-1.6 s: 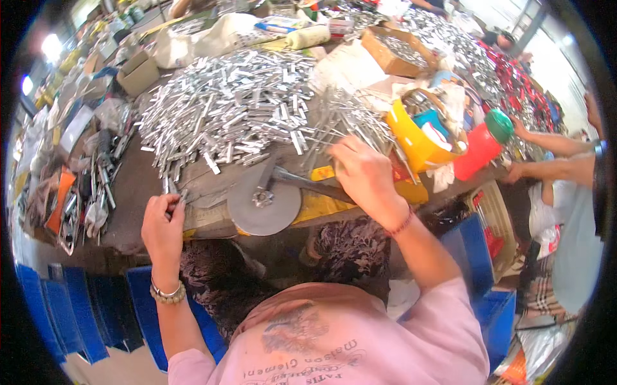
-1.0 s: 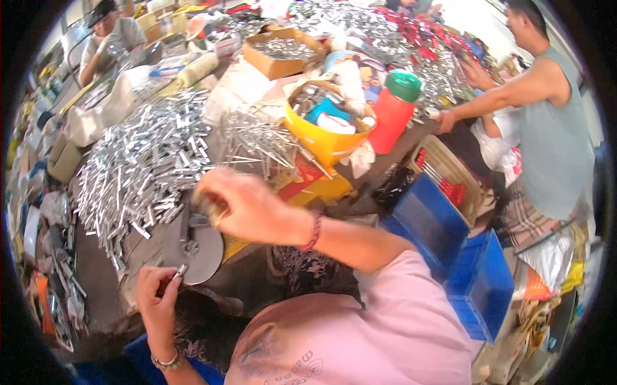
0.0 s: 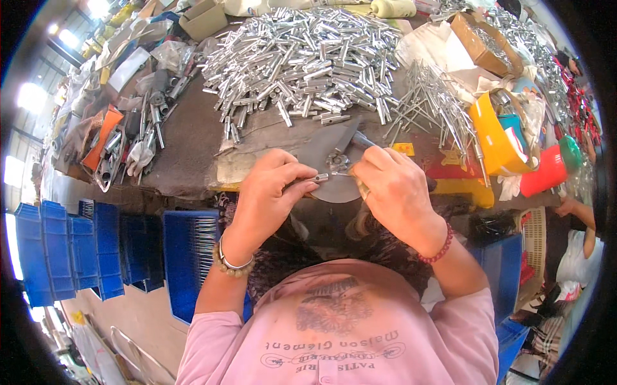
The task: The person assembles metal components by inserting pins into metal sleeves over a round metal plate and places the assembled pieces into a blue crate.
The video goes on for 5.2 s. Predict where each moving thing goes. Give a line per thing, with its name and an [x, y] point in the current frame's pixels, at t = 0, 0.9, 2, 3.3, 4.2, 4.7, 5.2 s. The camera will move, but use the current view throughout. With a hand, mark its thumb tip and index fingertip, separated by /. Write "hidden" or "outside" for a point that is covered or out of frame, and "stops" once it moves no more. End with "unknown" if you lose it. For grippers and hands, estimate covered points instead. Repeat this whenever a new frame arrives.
hammer with dark handle: [365, 143] [365, 143] [365, 143] [372, 156] [370, 151] stops
silver metal sleeve: [317, 179] [322, 180] [325, 181] [326, 178] [325, 183] [322, 182] [244, 190]
thin metal rod: [340, 174] [337, 179] [351, 178] [357, 176] [346, 195] [335, 211] [270, 227]
left hand: [309, 187]/[310, 172] [315, 188]/[315, 178] [319, 187]/[317, 178] [318, 185]/[317, 176] [319, 188]/[317, 177] [314, 198]/[300, 169] [249, 206]/[230, 186]
right hand: [364, 178]/[364, 178] [354, 179]/[351, 177] [370, 166]/[371, 160] [394, 177]/[382, 152] [367, 209]/[369, 200] [342, 232]/[338, 225] [368, 201]/[362, 183]

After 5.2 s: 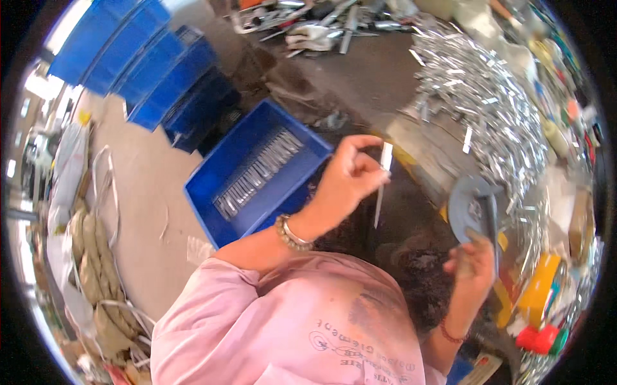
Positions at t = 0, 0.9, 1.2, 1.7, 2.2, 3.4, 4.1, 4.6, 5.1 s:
silver metal sleeve: hidden hidden hidden [460, 136] [441, 127] [451, 206] [444, 203] [433, 185] [428, 174]
left hand: [382, 173]/[374, 141] [255, 161]/[245, 158] [250, 117]/[249, 117] [459, 148]/[468, 119] [432, 131]/[447, 117] [443, 206]/[451, 199] [437, 202]/[444, 198] [427, 183]/[432, 181] [423, 172]/[428, 171]
right hand: [457, 250]/[464, 234] [471, 244]/[473, 232] [454, 240]/[455, 231] [465, 252]/[472, 244] [490, 218]/[502, 208] [473, 241]/[475, 241] [466, 230]/[466, 230] [459, 213]/[457, 215] [457, 209]/[455, 209]

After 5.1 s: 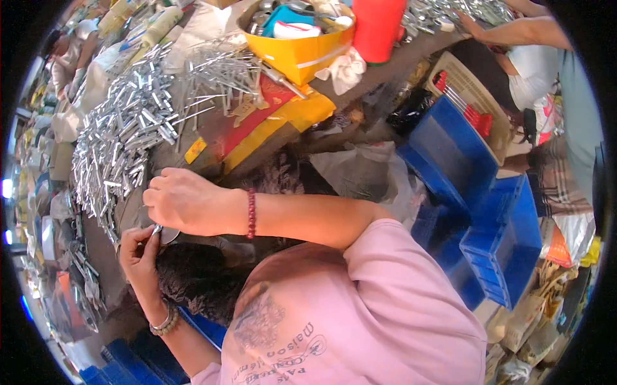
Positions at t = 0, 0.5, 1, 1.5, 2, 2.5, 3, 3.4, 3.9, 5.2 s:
hammer with dark handle: [174, 178] [174, 178] [174, 178] [174, 178] [175, 174] [177, 170] [172, 205] [163, 198] [171, 166] [179, 173]
silver metal sleeve: [156, 230] [167, 227] [170, 228] [171, 222] stops
left hand: [154, 235]/[152, 232] [169, 234]/[163, 228] [173, 235]/[166, 229] [172, 229]/[166, 224] [174, 228]/[164, 225] [171, 229]/[164, 227] [171, 227]/[163, 225] [170, 228]/[163, 222] [171, 233]/[163, 214] [172, 229]/[165, 222]
right hand: [167, 219]/[171, 217] [228, 111]/[222, 110] [235, 91]/[232, 92] [179, 195]/[167, 191] [172, 210]/[157, 207] [200, 167]/[179, 162] [204, 205]/[178, 206] [201, 200]/[168, 194] [196, 174]/[187, 171] [205, 175]/[180, 166]

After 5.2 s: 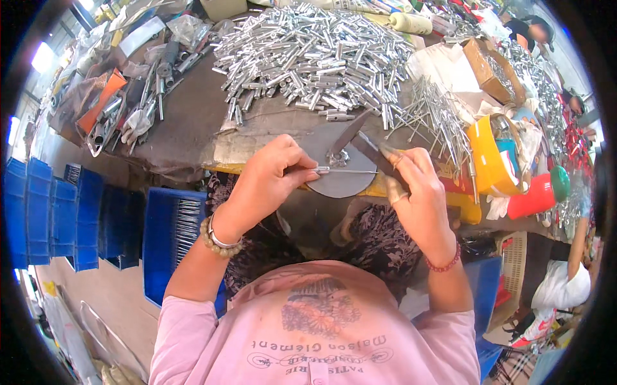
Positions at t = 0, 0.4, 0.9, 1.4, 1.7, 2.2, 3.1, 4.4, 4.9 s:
hammer with dark handle: [372, 153] [364, 165] [372, 147] [369, 153] stops
silver metal sleeve: [321, 170] [320, 170] [320, 173] [317, 173] [313, 180] [200, 190] hidden hidden hidden
thin metal rod: [353, 171] [347, 173] [351, 174] [335, 203] [325, 213] [227, 216] hidden hidden hidden
silver metal sleeve: hidden hidden hidden hidden hidden hidden hidden [241, 120] [313, 167]
left hand: [310, 178]/[312, 167] [311, 177]/[309, 168] [310, 179]/[309, 171] [306, 182]/[307, 165] [310, 192]/[298, 162] [210, 200]/[191, 188] [183, 243]/[175, 240] [235, 122]/[241, 114] [308, 173]/[311, 161]
right hand: [393, 179]/[389, 155] [390, 193]/[380, 178] [388, 180]/[381, 160] [343, 225]/[346, 215] [326, 237]/[325, 225] [369, 178]/[373, 152] [363, 182]/[364, 168] [409, 132]/[403, 113] [357, 182]/[352, 176]

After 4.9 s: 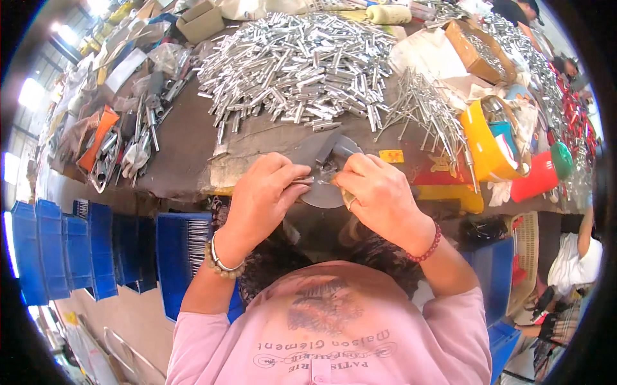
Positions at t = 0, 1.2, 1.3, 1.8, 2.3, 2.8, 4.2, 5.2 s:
silver metal sleeve: [306, 180] [311, 187] [310, 187] [308, 188] [305, 189] [300, 192] [290, 185] [303, 192]
thin metal rod: [325, 182] [322, 184] [321, 185] [340, 184] [328, 187] [324, 191] [316, 182] [324, 190]
handful of small metal pins: hidden hidden hidden hidden hidden hidden [454, 36] [482, 51]
left hand: [302, 186]/[302, 175] [303, 193]/[303, 182] [301, 193]/[302, 183] [300, 192]/[302, 182] [293, 196]/[295, 187] [291, 201]/[291, 191] [288, 188]/[288, 184] [294, 197]/[296, 187]
right hand: [350, 189]/[344, 184] [341, 195]/[339, 193] [339, 196]/[338, 193] [444, 144]/[443, 136] [454, 130]/[458, 117] [461, 39]/[455, 32] [453, 48]/[454, 45] [480, 35]/[475, 34]

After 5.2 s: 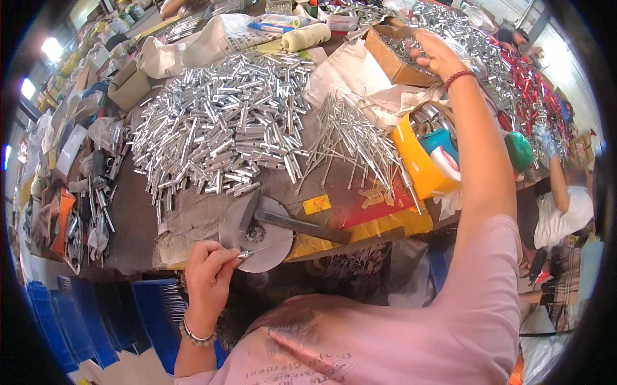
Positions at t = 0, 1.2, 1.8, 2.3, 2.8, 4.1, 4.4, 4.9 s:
hammer with dark handle: [292, 224] [292, 224] [292, 224] [292, 224] [292, 224] hidden hidden [273, 213]
thin metal rod: [262, 247] [271, 239] [271, 239] [270, 240] [271, 239] hidden hidden [273, 241]
handful of small metal pins: [413, 50] [341, 179] [339, 190] stops
right hand: [409, 32]/[403, 33] [340, 166]/[342, 160] [348, 165]/[339, 157] [357, 218]/[357, 212] [360, 196]/[357, 190] [265, 239]/[241, 224] [253, 249]/[227, 237] [301, 222]/[286, 207]

